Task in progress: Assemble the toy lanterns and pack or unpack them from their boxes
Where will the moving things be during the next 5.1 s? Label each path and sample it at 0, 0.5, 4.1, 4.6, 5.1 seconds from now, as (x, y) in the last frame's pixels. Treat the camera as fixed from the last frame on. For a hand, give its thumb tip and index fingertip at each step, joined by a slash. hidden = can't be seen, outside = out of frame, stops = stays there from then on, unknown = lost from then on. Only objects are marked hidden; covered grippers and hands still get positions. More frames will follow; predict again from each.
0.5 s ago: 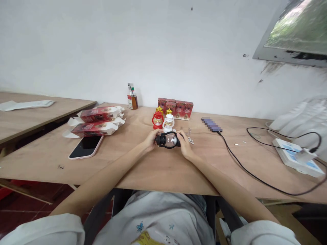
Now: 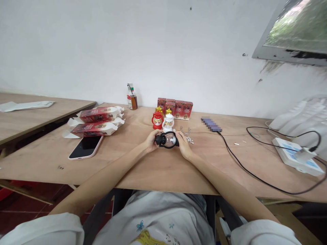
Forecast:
black toy lantern: (168, 140) (167, 140) (178, 124) (169, 132) (166, 140)
right hand: (176, 132)/(174, 136) (177, 133)/(175, 136) (187, 124)/(180, 127) (176, 133)/(171, 134) (176, 130)/(170, 135)

